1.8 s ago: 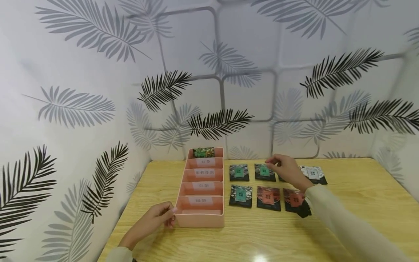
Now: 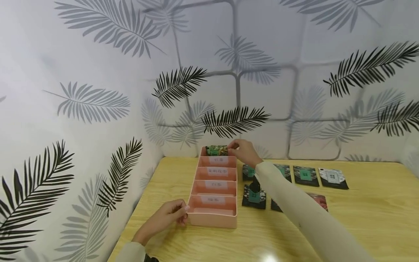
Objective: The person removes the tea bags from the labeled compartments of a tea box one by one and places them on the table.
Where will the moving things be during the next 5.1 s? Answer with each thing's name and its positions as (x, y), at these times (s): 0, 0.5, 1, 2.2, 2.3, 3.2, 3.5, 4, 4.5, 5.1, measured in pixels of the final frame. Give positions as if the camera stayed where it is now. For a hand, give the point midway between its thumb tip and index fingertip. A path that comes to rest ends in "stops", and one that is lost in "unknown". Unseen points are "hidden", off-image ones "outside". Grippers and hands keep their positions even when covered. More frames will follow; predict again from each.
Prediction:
green and black tea bag: (214, 151) (214, 150) (213, 151) (219, 144) (219, 143) (240, 155) (249, 157) (260, 163) (278, 169) (307, 178)
right hand: (228, 147) (222, 145) (220, 150) (226, 137) (227, 137) (244, 144) (252, 145) (263, 150) (279, 155) (307, 161)

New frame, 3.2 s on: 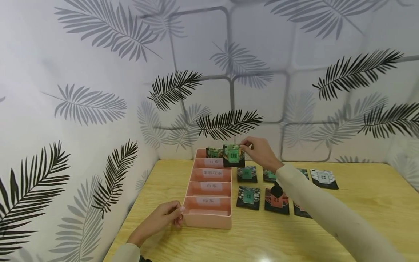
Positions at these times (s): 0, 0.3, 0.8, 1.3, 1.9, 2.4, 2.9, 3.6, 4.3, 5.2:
green and black tea bag: (234, 156) (242, 157) (253, 164) (271, 169) (298, 178) (322, 190) (338, 201) (339, 206) (334, 205) (334, 205)
right hand: (238, 145) (246, 146) (256, 151) (272, 156) (299, 162) (319, 172) (334, 183) (333, 187) (327, 178) (292, 161)

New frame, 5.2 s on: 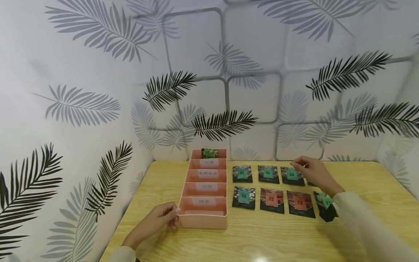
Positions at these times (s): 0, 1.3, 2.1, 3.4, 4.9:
green and black tea bag: (209, 154) (209, 154) (210, 153) (208, 151) (227, 150)
right hand: (286, 161) (234, 150) (217, 147) (213, 145) (233, 141)

